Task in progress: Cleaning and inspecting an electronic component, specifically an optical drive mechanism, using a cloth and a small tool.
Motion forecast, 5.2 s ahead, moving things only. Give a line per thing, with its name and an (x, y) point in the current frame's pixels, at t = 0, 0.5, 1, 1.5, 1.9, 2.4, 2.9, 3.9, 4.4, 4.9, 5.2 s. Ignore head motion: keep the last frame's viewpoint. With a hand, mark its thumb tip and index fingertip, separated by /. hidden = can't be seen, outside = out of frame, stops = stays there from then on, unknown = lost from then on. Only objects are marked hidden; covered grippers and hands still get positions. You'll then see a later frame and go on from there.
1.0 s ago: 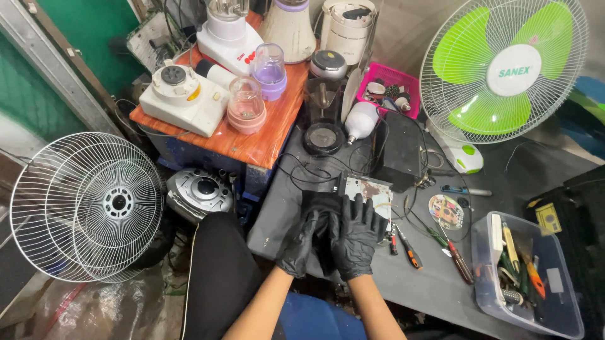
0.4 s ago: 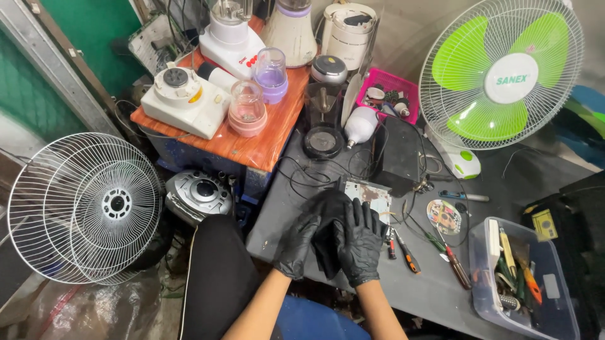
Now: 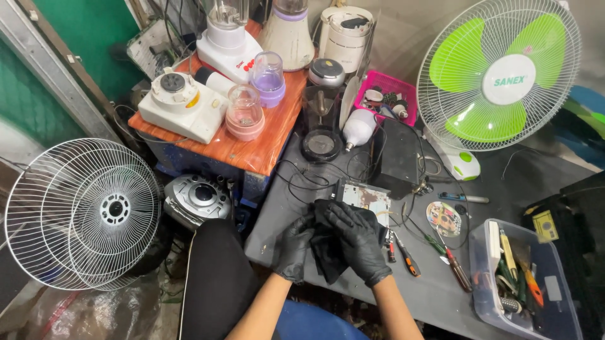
black cloth: (333, 238) (341, 231) (357, 232) (349, 244) (354, 243) (410, 237) (409, 234) (414, 231) (412, 231) (428, 233) (413, 232)
yellow boxy device: hidden hidden (332, 220) (341, 219) (340, 217) (304, 193) (296, 196) stops
metal optical drive mechanism: (364, 204) (364, 204) (364, 204) (364, 204) (364, 204) (364, 204) (364, 204) (362, 210) (363, 213) (371, 220) (370, 221)
left hand: (317, 227)/(316, 214) (322, 217)/(313, 211) (320, 227)/(315, 207) (325, 221)/(314, 205) (320, 213)/(315, 200) (287, 201)/(276, 183) (284, 204)/(271, 189) (367, 252)/(381, 225) (364, 252)/(374, 250) (376, 242)/(359, 201) (387, 251)/(361, 196)
right hand: (334, 233)/(326, 213) (321, 236)/(312, 215) (383, 207)/(374, 199) (348, 245)/(358, 207) (378, 245)/(369, 220) (445, 244)/(454, 231) (404, 244)/(408, 231) (404, 248)/(422, 229) (413, 250)/(425, 233) (404, 236)/(407, 225) (420, 256)/(435, 231)

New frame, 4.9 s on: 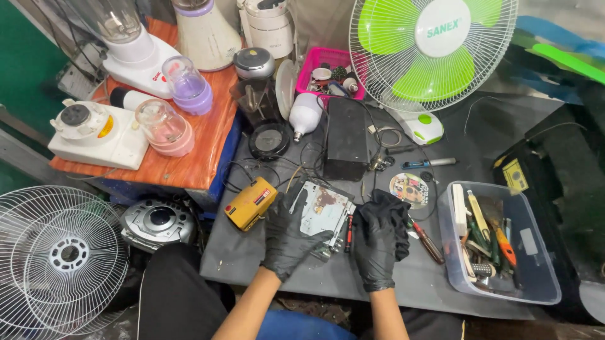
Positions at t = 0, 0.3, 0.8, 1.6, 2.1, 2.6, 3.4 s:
black cloth: (386, 213) (378, 213) (389, 218) (347, 206) (346, 204) (347, 205) (339, 209)
metal optical drive mechanism: (320, 213) (325, 212) (319, 224) (306, 232) (306, 231) (307, 234) (307, 226)
left hand: (333, 234)/(307, 195) (351, 239)/(315, 187) (327, 257)/(320, 189) (313, 224)/(302, 186) (321, 232)/(302, 187) (321, 230)/(304, 186) (332, 238)/(305, 188)
right hand: (363, 221)/(363, 209) (389, 235)/(400, 207) (412, 228)/(408, 212) (317, 227)/(314, 207) (322, 224)/(314, 207) (319, 221)/(313, 203) (342, 228)/(326, 217)

